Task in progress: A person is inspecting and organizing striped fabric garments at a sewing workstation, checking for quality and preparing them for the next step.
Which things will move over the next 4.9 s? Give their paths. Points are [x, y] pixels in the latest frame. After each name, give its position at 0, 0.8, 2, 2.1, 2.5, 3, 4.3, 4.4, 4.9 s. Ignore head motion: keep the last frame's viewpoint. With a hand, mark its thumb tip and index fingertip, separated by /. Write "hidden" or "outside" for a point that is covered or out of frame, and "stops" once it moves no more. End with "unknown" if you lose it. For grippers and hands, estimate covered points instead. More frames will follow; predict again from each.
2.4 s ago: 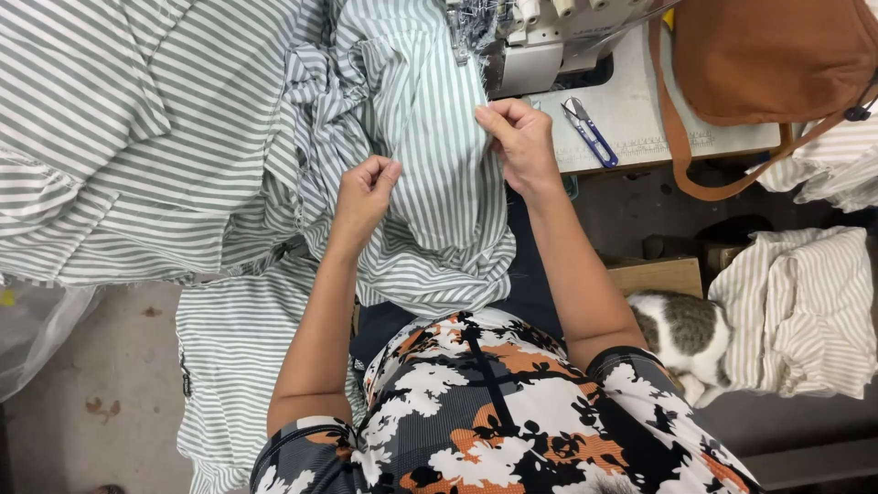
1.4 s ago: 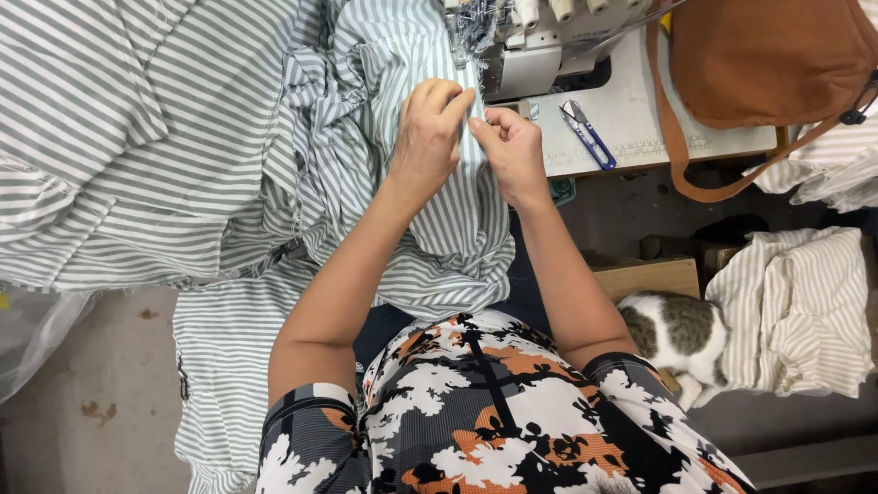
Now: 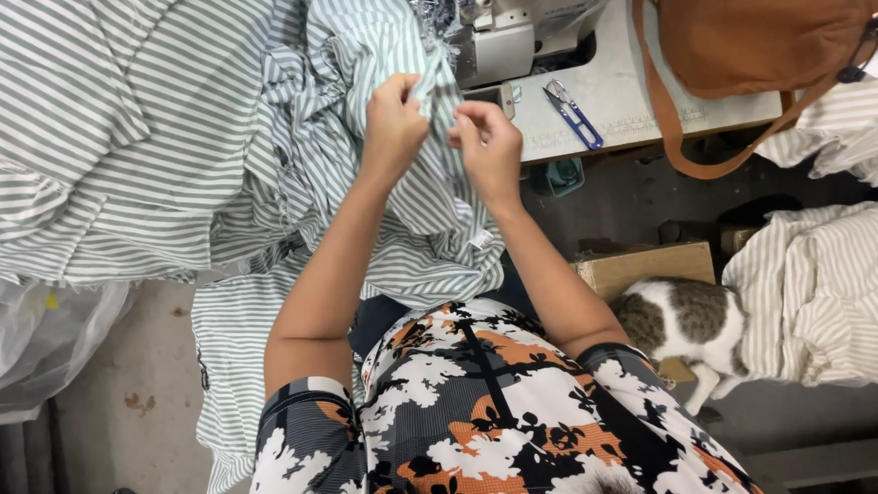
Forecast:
green and white striped garment with pocket: [398, 158] [390, 158] [380, 161] [378, 165] [377, 158] [373, 147] [391, 152] stops
left hand: [417, 103]/[430, 92] [417, 58]/[408, 73] [436, 128]/[441, 132] [435, 132]/[442, 134] [432, 121]/[434, 121] [435, 104]/[439, 79] [347, 134]/[363, 136] [355, 134]/[368, 136] [369, 127]/[385, 130]
right hand: [461, 116]/[455, 111] [399, 113]/[405, 124] [450, 142]/[436, 138] [452, 138]/[435, 133] [445, 118]/[445, 145] [448, 118]/[450, 140] [464, 110]/[465, 103] [460, 114]/[464, 107] [454, 100]/[457, 114]

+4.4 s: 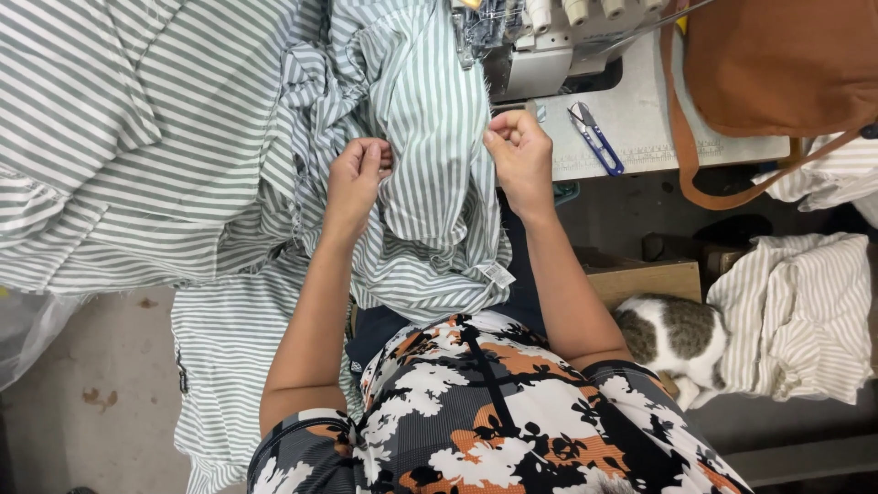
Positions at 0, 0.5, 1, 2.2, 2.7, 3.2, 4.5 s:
green and white striped garment with pocket: [414, 162] [412, 164] [416, 162] [411, 162] [413, 167] [400, 170] [389, 171]
left hand: [373, 142]/[385, 144] [390, 137]/[405, 141] [409, 146]/[411, 157] [445, 115]/[465, 84] [452, 96]/[457, 85] [395, 180]/[366, 166] [387, 138]/[345, 130]
right hand: [488, 131]/[493, 125] [482, 117]/[484, 130] [478, 115]/[480, 122] [476, 124]/[477, 135] [475, 111]/[476, 124] [455, 219]/[451, 218] [451, 190]/[441, 182]

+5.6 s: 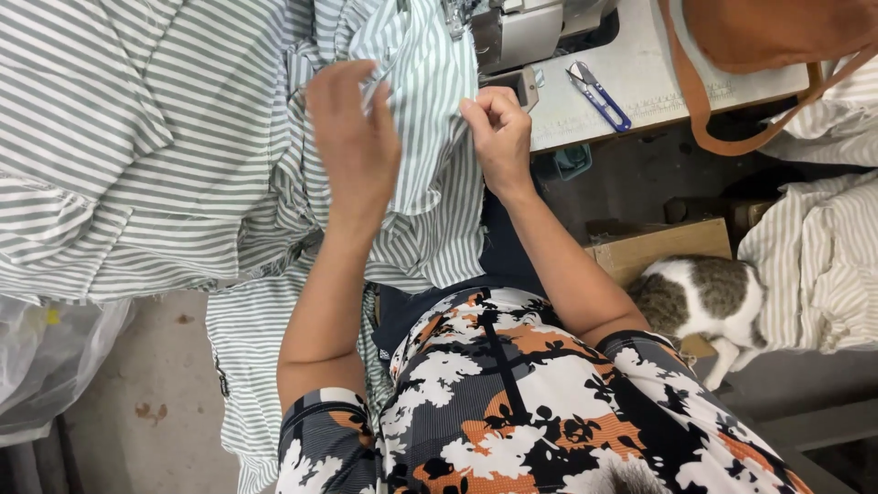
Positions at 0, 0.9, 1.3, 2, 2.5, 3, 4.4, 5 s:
left hand: [381, 82]/[373, 68] [447, 82]/[459, 67] [387, 74]/[365, 49] [362, 73]/[362, 74] [353, 74]/[352, 59] [360, 90]/[357, 76] [429, 83]/[417, 83] [381, 87]/[390, 84]
right hand: [466, 103]/[471, 124] [470, 83]/[473, 98] [454, 106]/[458, 123] [475, 84]/[471, 93] [473, 92]/[465, 95] [473, 92]/[479, 101] [470, 102]/[469, 114] [466, 92]/[459, 99]

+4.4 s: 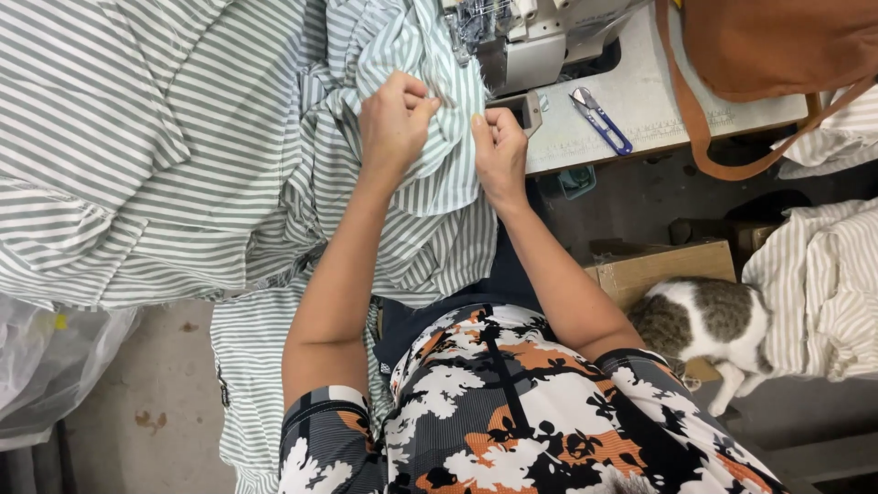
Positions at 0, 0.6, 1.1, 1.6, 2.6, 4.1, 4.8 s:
left hand: [436, 99]/[424, 98] [389, 101]/[397, 98] [390, 98]/[392, 101] [461, 106]/[470, 93] [468, 91]/[464, 96] [449, 103]/[466, 92] [424, 122]/[456, 87]
right hand: [476, 117]/[476, 128] [473, 107]/[466, 113] [475, 109]/[471, 117] [473, 102]/[469, 104] [457, 138]/[463, 157] [470, 111]/[470, 105] [468, 102]/[467, 92]

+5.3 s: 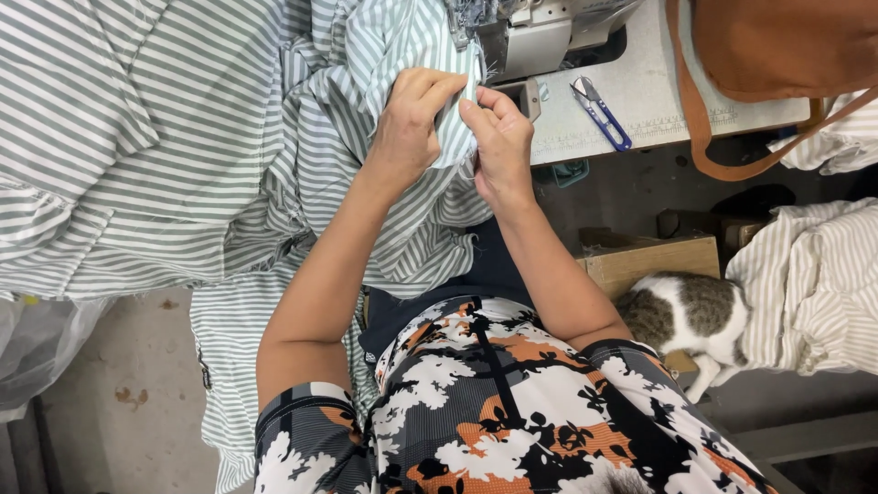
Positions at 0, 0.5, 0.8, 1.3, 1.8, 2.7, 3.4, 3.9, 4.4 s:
left hand: [431, 106]/[464, 82] [461, 88]/[460, 89] [450, 78]/[456, 85] [446, 82]/[461, 83] [463, 95]/[459, 96] [456, 98]/[471, 83] [456, 82]/[465, 64] [436, 92]/[457, 64] [427, 84]/[453, 62]
right hand: [463, 101]/[471, 88] [460, 124]/[461, 91] [469, 115]/[467, 84] [472, 107]/[461, 87] [470, 105]/[475, 78] [472, 100]/[463, 101] [474, 92]/[468, 102] stops

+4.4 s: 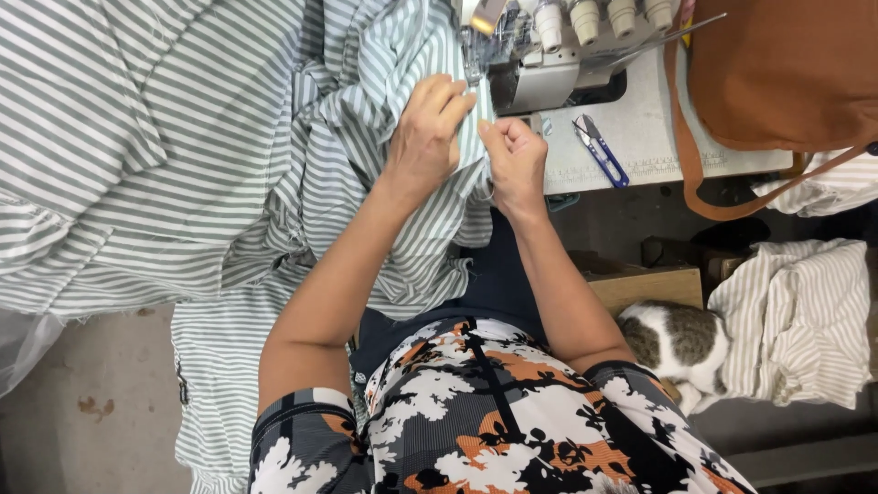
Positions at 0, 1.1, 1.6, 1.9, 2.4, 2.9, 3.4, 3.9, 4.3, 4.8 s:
green and white striped garment with pocket: [398, 167] [404, 179] [392, 198] [394, 221] [398, 245] [400, 249] [399, 237] [393, 263] [401, 197] [407, 180]
right hand: [484, 123]/[484, 138] [442, 256]/[437, 253] [462, 261]/[466, 260] [463, 273]/[470, 267] [476, 300]/[480, 292] [493, 306]/[484, 297] [496, 301]/[486, 287] [504, 243]/[494, 235] [457, 178]/[453, 171] [509, 205]/[505, 200]

